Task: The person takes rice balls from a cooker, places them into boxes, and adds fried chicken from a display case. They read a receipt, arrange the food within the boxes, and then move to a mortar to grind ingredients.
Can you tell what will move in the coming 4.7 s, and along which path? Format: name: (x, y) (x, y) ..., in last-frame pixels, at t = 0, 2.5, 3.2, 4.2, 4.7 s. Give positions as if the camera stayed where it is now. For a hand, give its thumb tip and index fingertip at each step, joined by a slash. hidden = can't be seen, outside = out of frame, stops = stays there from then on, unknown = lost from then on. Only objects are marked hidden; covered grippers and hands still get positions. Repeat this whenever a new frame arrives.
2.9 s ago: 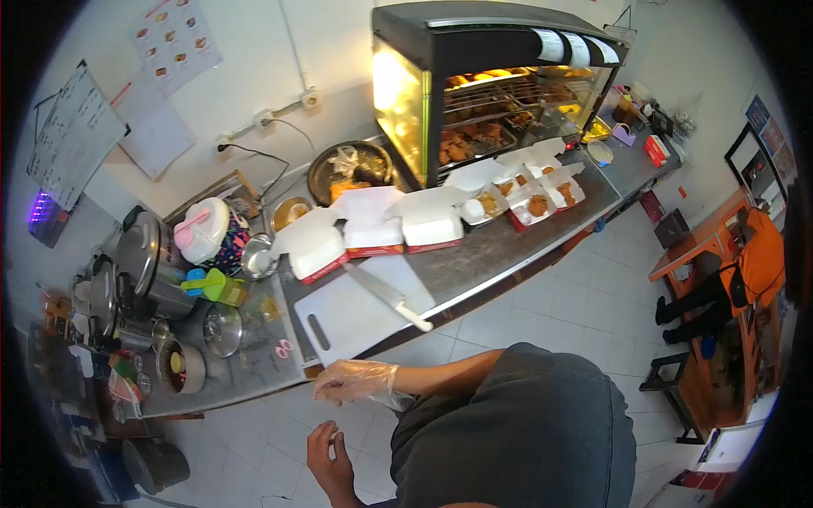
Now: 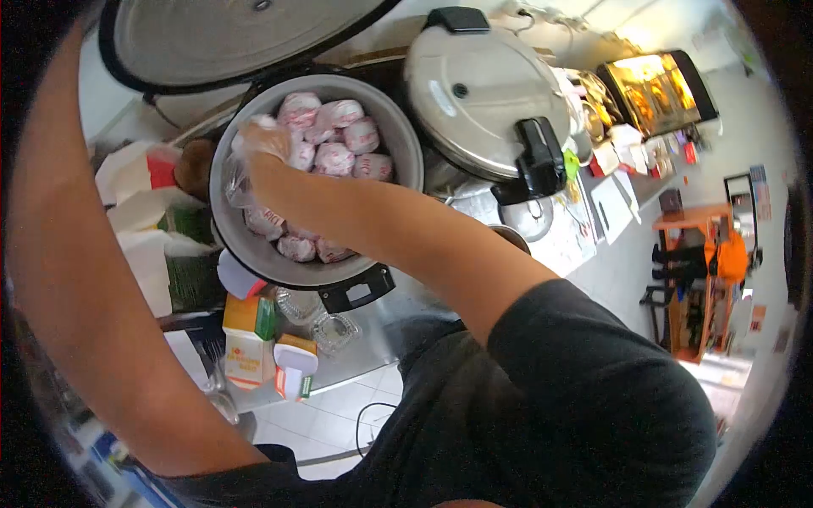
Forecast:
steel rice cooker lid: (241, 30) (324, 130) stops
steel rice cooker lid: (483, 102) hidden (520, 89) stops
rice ball in pink-printed wrapper: hidden hidden (665, 280) (678, 197) (672, 184)
rice ball in pink-printed wrapper: hidden hidden (669, 290) (684, 206) (681, 192)
white rice ball: hidden hidden (674, 268) (683, 182) (685, 175)

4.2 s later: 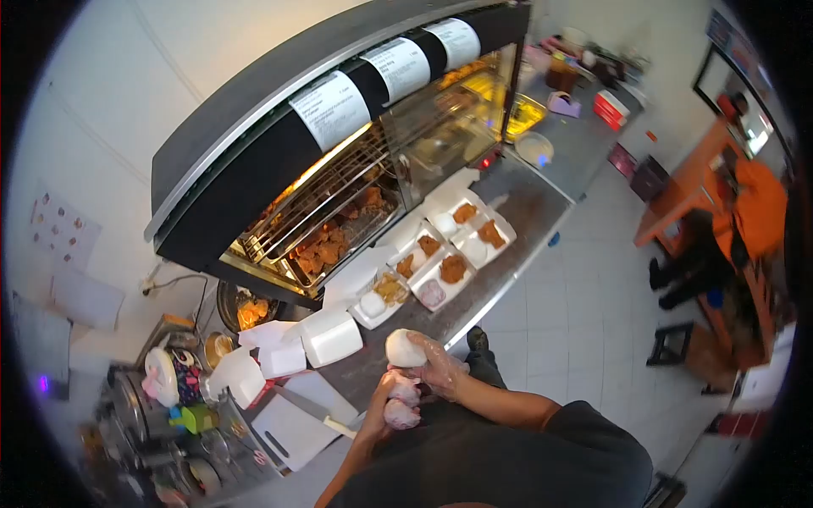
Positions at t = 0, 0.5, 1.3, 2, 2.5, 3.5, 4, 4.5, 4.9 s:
rice ball in pink-printed wrapper: (403, 387) (389, 357) (361, 329) (335, 353) stops
rice ball in pink-printed wrapper: (401, 414) (401, 387) (337, 399) (292, 373) (270, 358) (281, 364) stops
white rice ball: (404, 348) (419, 319) (364, 349) (343, 366) (367, 367) (269, 367) (263, 367) (250, 381) (238, 393)
left hand: (390, 379)/(403, 374) (372, 358)/(390, 346) (312, 390)/(323, 386) (285, 354)/(267, 345) (292, 357)/(276, 355) (249, 376)/(234, 374) (277, 359)/(272, 356) (224, 379)/(238, 372) (238, 376)/(249, 372)
right hand: (409, 338)/(396, 340) (403, 306)/(393, 316) (351, 330)/(355, 324) (332, 352)/(331, 349) (360, 341)/(357, 351) (265, 367)/(263, 363) (264, 368)/(261, 357) (239, 408)/(233, 400) (315, 403)/(312, 399)

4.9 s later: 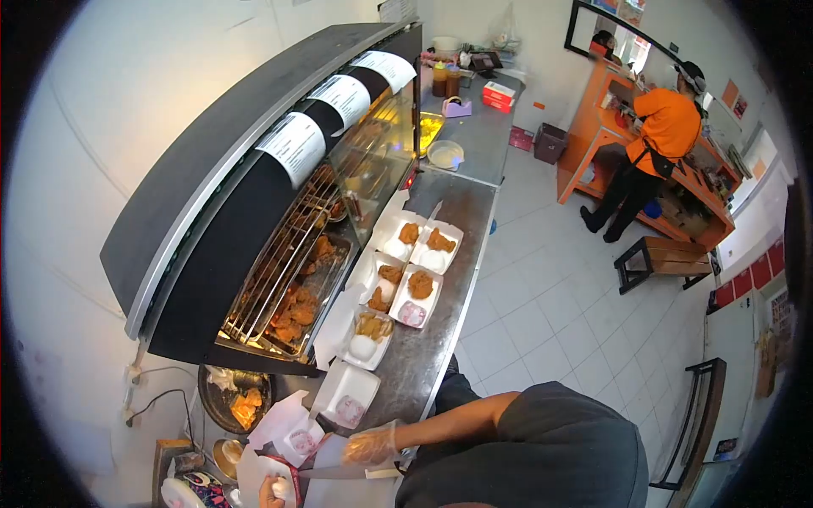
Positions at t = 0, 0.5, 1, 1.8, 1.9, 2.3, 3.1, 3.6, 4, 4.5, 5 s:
sliding glass display door: (379, 171) (379, 171) (379, 171) (379, 171) (379, 171) (366, 173) (338, 218) (323, 241) (317, 251) (325, 251) (327, 252)
left hand: (272, 469)/(280, 462) (267, 455)/(258, 454) (291, 480)/(276, 485) (308, 324)/(268, 336) (304, 306)/(265, 320) (300, 303)/(264, 315) (317, 262)/(277, 272) (321, 289)/(282, 299) (334, 312)/(301, 324) (348, 350)/(322, 363) (349, 341)/(325, 352)
right hand: (359, 463)/(353, 460) (416, 425)/(411, 421) (408, 420)/(402, 417) (419, 209)/(405, 203) (424, 169)/(413, 158) (412, 113)/(412, 101) (388, 156)/(382, 147) (378, 177)/(371, 164) (373, 186)/(366, 173) (372, 190)/(360, 178) (370, 198)/(356, 186)

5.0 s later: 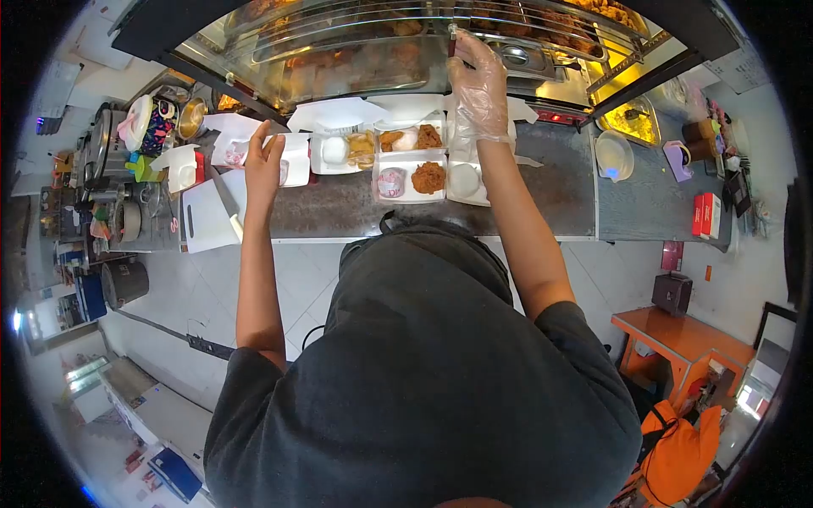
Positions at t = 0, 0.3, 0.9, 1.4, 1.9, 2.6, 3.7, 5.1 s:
printed paper receipt: hidden hidden hidden (424, 111) (410, 125) (405, 133) (265, 93) (326, 114)
left hand: (280, 136)/(268, 122) (294, 134)/(280, 118) (400, 134)/(402, 126) (409, 129)/(418, 96) (391, 174)/(385, 87) (385, 181)/(379, 91) (268, 133)/(230, 77) (320, 164)/(292, 80)
right hand: (454, 60)/(456, 34) (464, 62)/(469, 41) (524, 165)/(522, 153) (557, 174)/(558, 162) (531, 157)/(530, 144) (529, 164)/(527, 150) (527, 159)/(526, 148) (401, 173)/(391, 157)

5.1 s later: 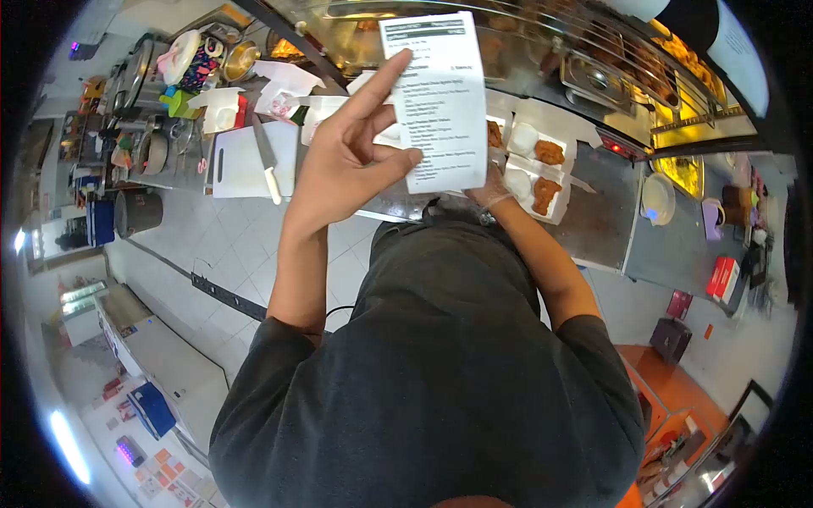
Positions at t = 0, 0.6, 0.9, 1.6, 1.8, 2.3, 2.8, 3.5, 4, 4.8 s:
sliding glass display door: (362, 38) (362, 38) (362, 38) (362, 38) (362, 38) (362, 38) (362, 38) (362, 38) (415, 28) (495, 31)
printed paper receipt: (436, 103) (446, 110) (462, 113) (461, 113) (459, 111) (457, 111) (401, 114) (353, 135) (355, 72) (364, 104)
left hand: (415, 156)/(403, 53) (428, 157)/(421, 68) (437, 157)/(436, 64) (438, 158)/(436, 62) (435, 156)/(433, 62) (434, 155)/(428, 58) (374, 120)/(380, 83) (329, 120)/(337, 91) (331, 53)/(318, 37) (369, 88)/(381, 48)
right hand: (459, 165)/(453, 146) (519, 197)/(519, 178) (510, 197)/(509, 176) (515, 196)/(508, 185) (516, 194)/(510, 186) (517, 196)/(507, 190) (528, 199)/(520, 186) (634, 110)/(637, 99) (532, 146)/(530, 132) (399, 130)/(400, 121)

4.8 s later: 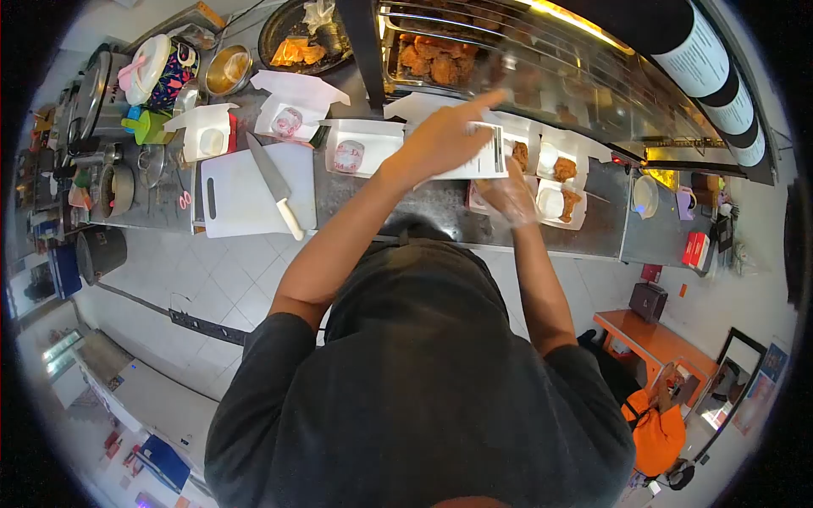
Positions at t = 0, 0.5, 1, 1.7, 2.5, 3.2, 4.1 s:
sliding glass display door: (578, 86) (622, 116) stops
printed paper receipt: (473, 152) (347, 218) (380, 219) (452, 242) (420, 241) (418, 244) (376, 230)
fried chicken piece: hidden hidden (481, 114) (549, 200) stops
left hand: (482, 137)/(488, 90) (350, 197)/(364, 164) (378, 197)/(387, 160) (452, 223)/(459, 184) (415, 218)/(410, 177) (416, 223)/(409, 181) (379, 210)/(381, 168)
right hand: (476, 169)/(475, 158) (407, 51)/(442, 48) (457, 128)/(488, 105) (553, 206)/(555, 198) (542, 162)/(542, 151) (520, 144)/(520, 138) (535, 121)/(528, 111)

